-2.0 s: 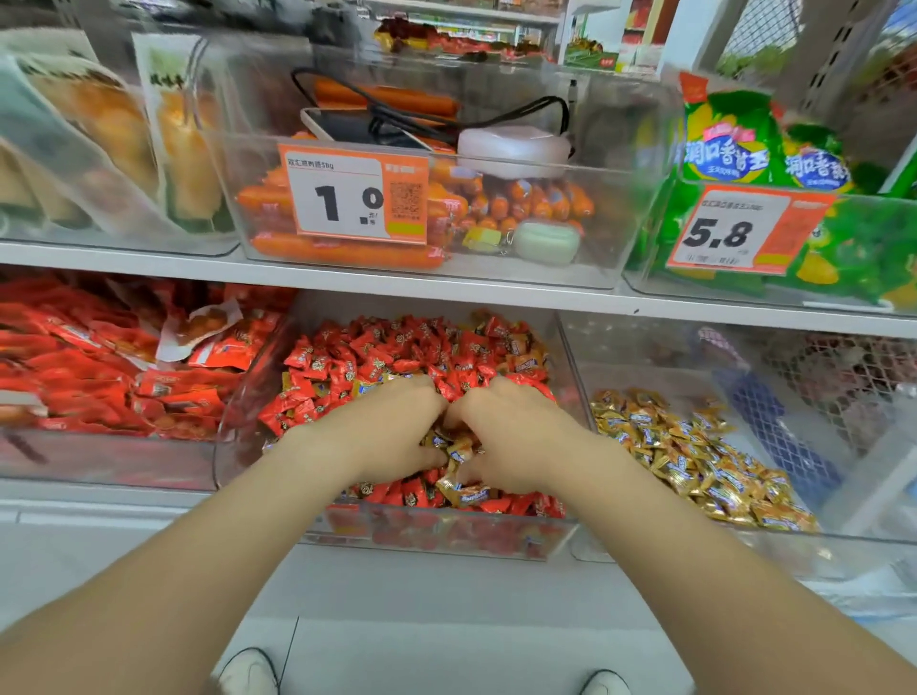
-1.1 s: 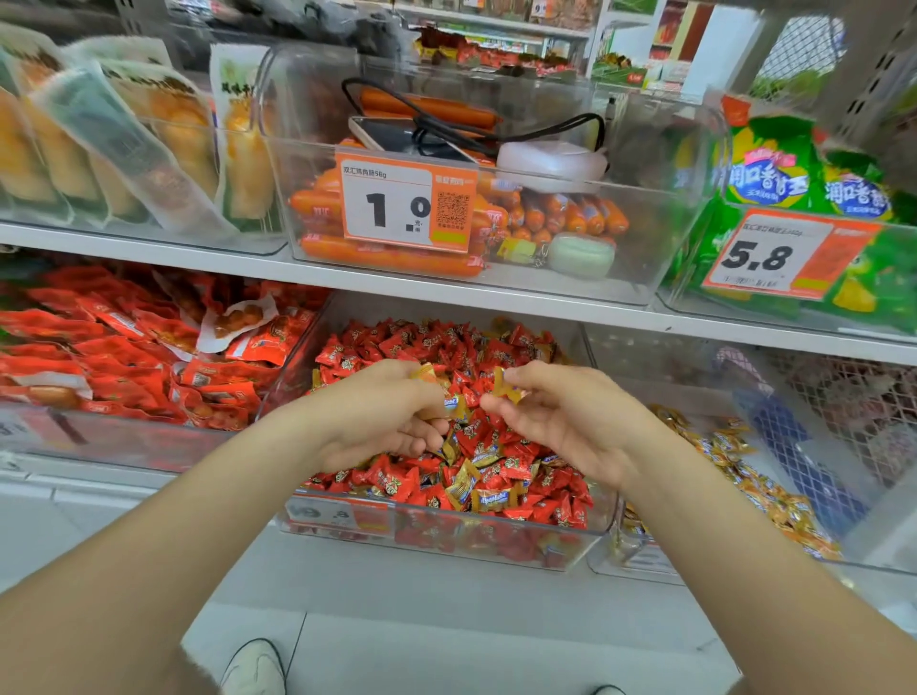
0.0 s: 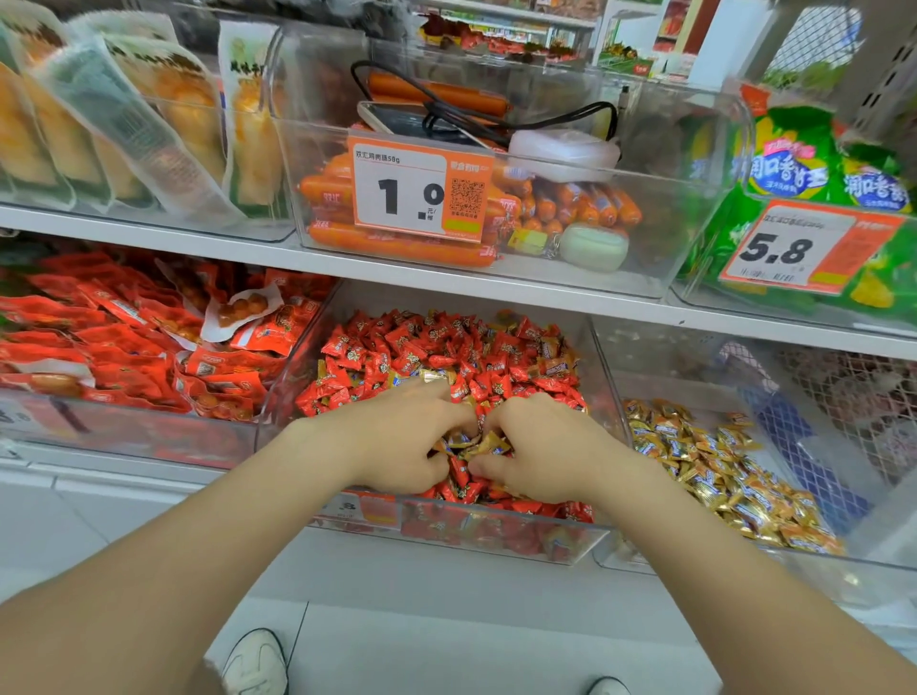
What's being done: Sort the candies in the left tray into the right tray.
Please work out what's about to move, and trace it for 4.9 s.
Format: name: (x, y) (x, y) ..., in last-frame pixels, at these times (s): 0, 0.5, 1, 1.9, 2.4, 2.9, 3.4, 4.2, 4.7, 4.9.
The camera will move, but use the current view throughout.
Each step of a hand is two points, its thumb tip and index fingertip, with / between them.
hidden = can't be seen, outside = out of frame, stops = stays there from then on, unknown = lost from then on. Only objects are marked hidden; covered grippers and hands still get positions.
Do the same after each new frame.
handful of gold-wrapped candies: hidden hidden hidden hidden (437, 389) (421, 387) (392, 392) (358, 406) (357, 428) (357, 407)
handful of gold-wrapped candies: hidden hidden hidden (511, 435) hidden hidden hidden (466, 395) (447, 407) (439, 411)
left hand: (440, 457)/(469, 442) (475, 462)/(480, 445) (440, 373)/(426, 405) (446, 409)/(427, 377) (437, 392)/(423, 398) (424, 391)/(401, 415) (415, 387)/(370, 419) (394, 429)/(361, 425) (379, 455)/(390, 439) (372, 412)/(370, 422)
right hand: (465, 458)/(503, 456) (516, 383)/(526, 423) (496, 449)/(520, 464) (481, 441)/(506, 448) (496, 435)/(506, 452) (478, 446)/(505, 447) (503, 387)/(544, 421) (452, 403)/(481, 421) (384, 435)/(416, 437) (374, 443)/(439, 433)

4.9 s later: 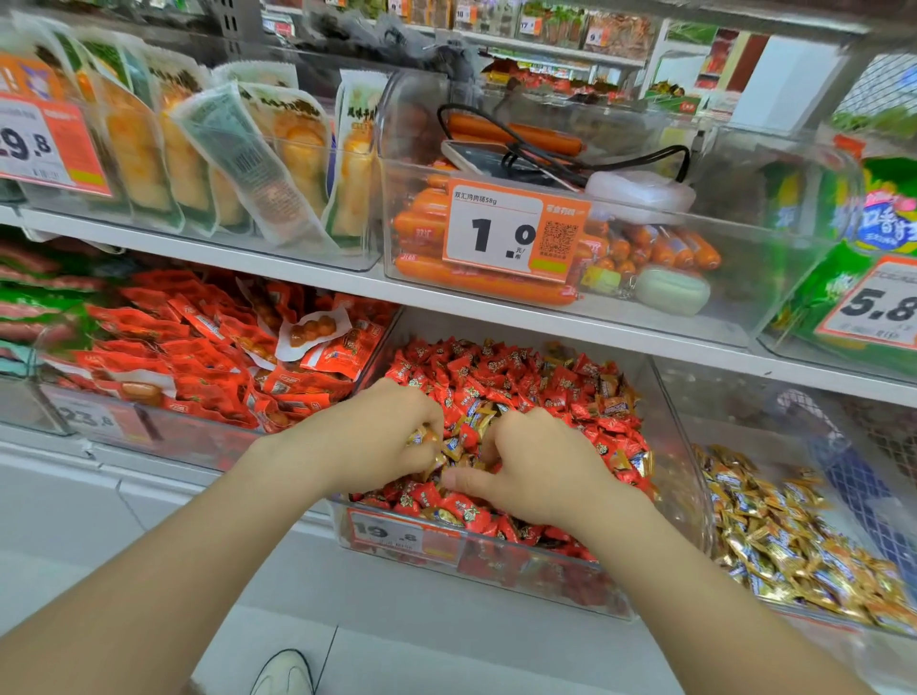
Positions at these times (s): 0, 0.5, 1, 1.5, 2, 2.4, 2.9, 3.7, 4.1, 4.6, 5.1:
handful of gold-wrapped candies: (423, 436) (424, 424) (448, 457) (441, 411) (513, 415) (759, 493) (837, 513) hidden hidden hidden hidden
handful of gold-wrapped candies: (502, 446) (483, 456) (534, 436) (525, 452) (610, 422) (782, 494) (867, 530) hidden hidden hidden hidden
handful of gold-wrapped candies: hidden hidden hidden hidden hidden hidden hidden hidden hidden (482, 418) (472, 438)
handful of gold-wrapped candies: hidden hidden hidden hidden hidden hidden hidden hidden hidden (530, 421) (564, 428)
left hand: (437, 442)/(434, 452) (429, 444)/(435, 447) (462, 483)/(459, 444) (478, 406)/(452, 436) (559, 396)/(550, 412) (825, 499)/(798, 511) (843, 519)/(852, 514) (445, 444)/(479, 413) (472, 458)/(493, 435) (489, 438)/(489, 435) (470, 444)/(492, 439)
right hand: (438, 474)/(500, 468) (447, 468)/(474, 484) (514, 440)/(501, 424) (519, 467)/(501, 450) (584, 408)/(612, 446) (793, 477)/(811, 529) (879, 493)/(851, 481) (526, 452)/(518, 454) (513, 466)/(518, 438) (514, 438)/(508, 427) (548, 403)/(540, 401)

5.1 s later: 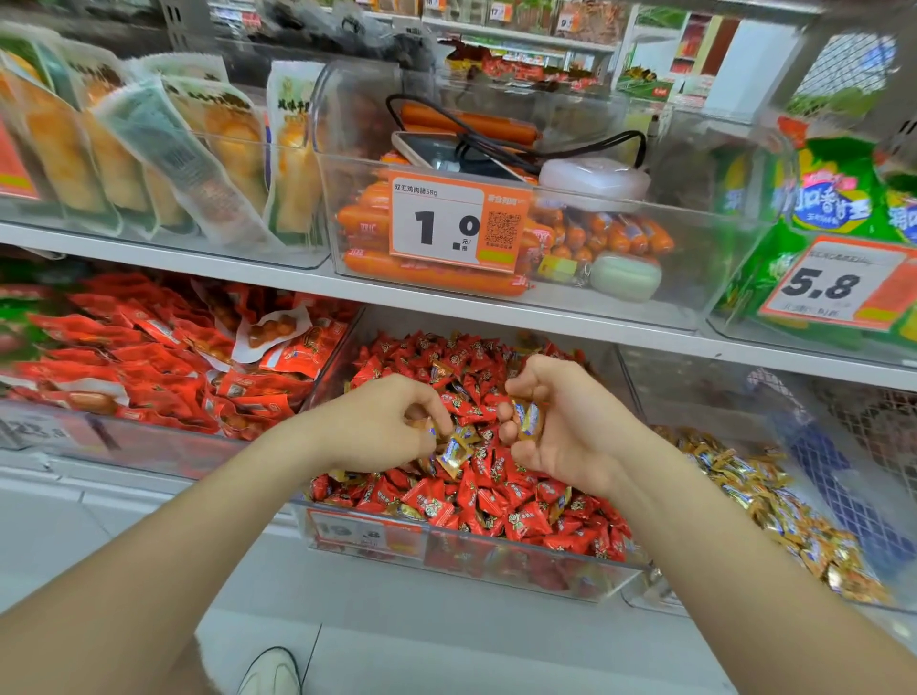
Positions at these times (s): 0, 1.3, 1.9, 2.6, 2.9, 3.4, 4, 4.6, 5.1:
handful of gold-wrapped candies: (434, 433) (446, 439) (411, 425) (371, 466) (369, 479) hidden hidden hidden (385, 467)
handful of gold-wrapped candies: (524, 418) hidden hidden (449, 476) (447, 477) (486, 442) (478, 452) hidden hidden
left hand: (432, 439)/(454, 433) (454, 461)/(443, 442) (398, 418)/(394, 443) (360, 466)/(390, 449) (347, 494)/(373, 469) (431, 419)/(362, 446) (394, 463)/(407, 447) (413, 449)/(354, 465) (421, 497)/(371, 492)
right hand: (507, 394)/(500, 393) (507, 384)/(483, 393) (442, 504)/(444, 488) (413, 503)/(416, 479) (419, 507)/(440, 487) (467, 415)/(500, 417) (428, 464)/(454, 497) (428, 515)/(433, 509) (482, 419)/(514, 439)

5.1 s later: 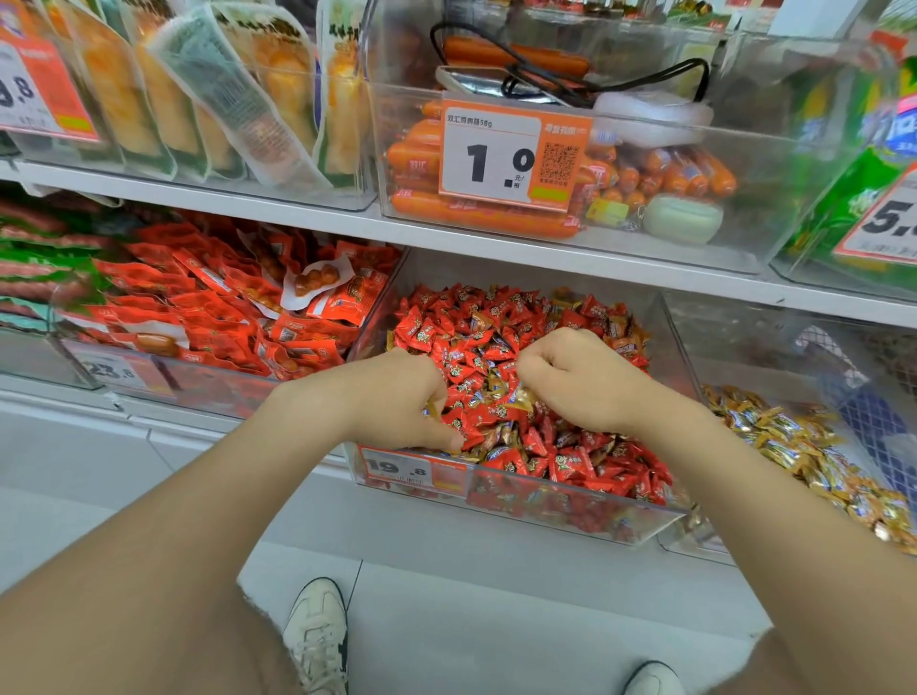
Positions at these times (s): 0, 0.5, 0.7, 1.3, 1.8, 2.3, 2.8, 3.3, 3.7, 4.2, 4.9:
handful of gold-wrapped candies: (430, 410) (426, 420) (428, 406) hidden hidden (469, 371) (618, 420) (845, 424) hidden hidden hidden
handful of gold-wrapped candies: hidden (538, 379) (525, 394) (525, 416) (516, 424) (532, 371) (790, 425) (856, 466) hidden hidden hidden
left hand: (466, 438)/(417, 432) (423, 450)/(440, 454) (447, 425)/(437, 432) (484, 440)/(442, 446) (467, 458)/(431, 435) (473, 388)/(438, 401) (629, 401)/(590, 427) (842, 435)/(846, 425) (836, 443)/(841, 450) (517, 320)/(466, 303) (547, 312)/(512, 288)
right hand: (526, 366)/(559, 384) (507, 398)/(530, 404) (494, 394)/(496, 404) (492, 444)/(487, 438) (486, 446)/(491, 438) (537, 368)/(572, 390) (767, 398)/(806, 430) (829, 489)/(808, 444) (857, 438)/(830, 418) (628, 353)/(623, 335) (565, 302)/(562, 309)

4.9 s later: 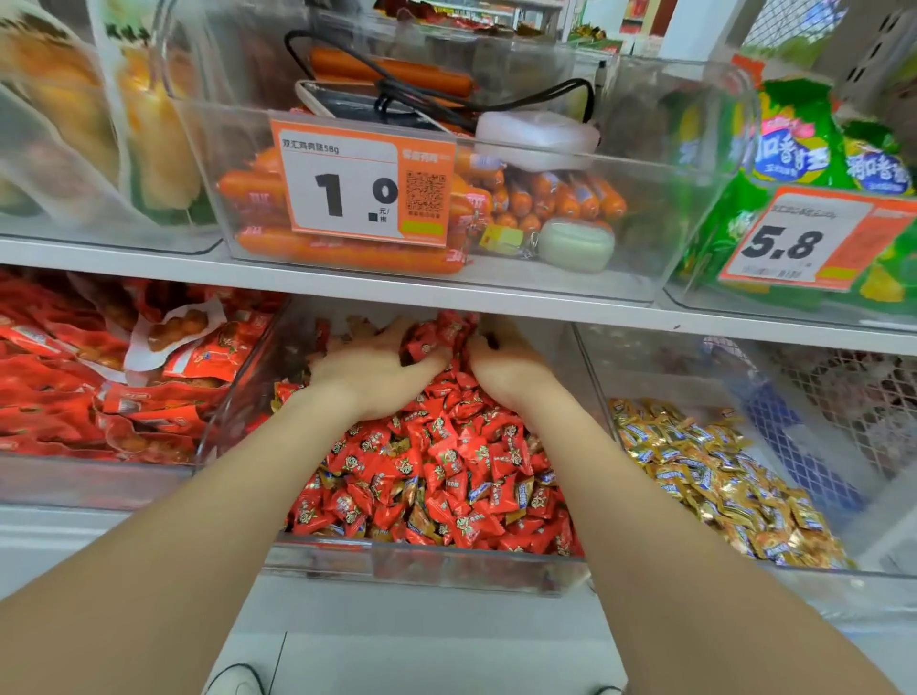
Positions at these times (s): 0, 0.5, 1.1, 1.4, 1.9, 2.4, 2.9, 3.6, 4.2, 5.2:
handful of gold-wrapped candies: hidden hidden hidden (468, 411) (507, 398) (519, 416) (473, 457) (481, 422) (489, 370) (431, 394)
handful of gold-wrapped candies: hidden hidden hidden hidden hidden (402, 402) (364, 369) hidden hidden (365, 369)
left hand: (453, 346)/(418, 319) (410, 340)/(409, 336) (355, 416)/(390, 395) (448, 501)/(432, 438) (434, 425)/(436, 382) (420, 429)/(419, 409) (351, 387)/(367, 390) (352, 505)/(286, 492) (338, 377)/(334, 404) (389, 373)/(338, 398)
right hand: (474, 332)/(475, 337) (400, 388)/(417, 374) (463, 447)/(431, 381) (460, 415)/(438, 410) (516, 385)/(483, 400) (486, 379)/(467, 389) (448, 496)/(453, 439) (463, 381)/(488, 417) (454, 357)/(451, 389) (406, 411)/(429, 398)

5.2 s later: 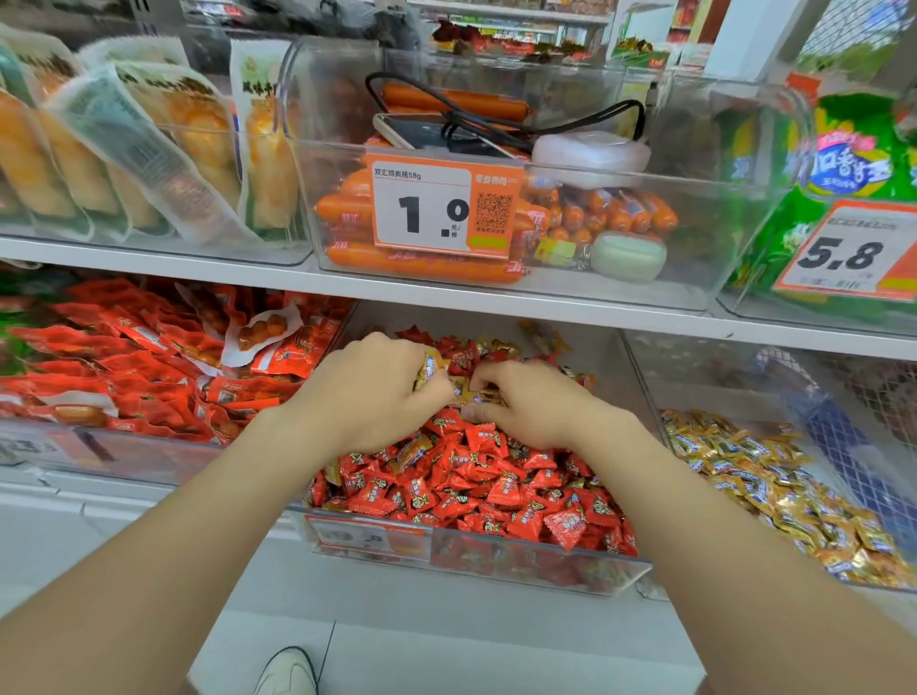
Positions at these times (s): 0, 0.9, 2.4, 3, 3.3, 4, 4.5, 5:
handful of gold-wrapped candies: (483, 397) (519, 392) (816, 473) hidden hidden hidden hidden hidden
handful of gold-wrapped candies: (428, 370) (424, 443) (818, 478) hidden hidden hidden hidden hidden
handful of gold-wrapped candies: hidden hidden hidden hidden hidden (460, 388) (447, 370) hidden
handful of gold-wrapped candies: hidden hidden hidden hidden hidden (492, 392) (509, 373) (565, 401)
left hand: (450, 374)/(404, 395) (433, 460)/(397, 455) (798, 487)/(804, 476) (483, 375)/(509, 353) (477, 396)/(474, 365) (440, 409)/(444, 378) (456, 375)/(462, 364) (502, 379)/(456, 400)
right hand: (460, 411)/(480, 401) (498, 395)/(524, 403) (821, 445)/(800, 446) (550, 396)/(521, 382) (529, 419)/(499, 378) (492, 408)/(468, 377) (502, 353)/(507, 365) (543, 368)/(536, 384)

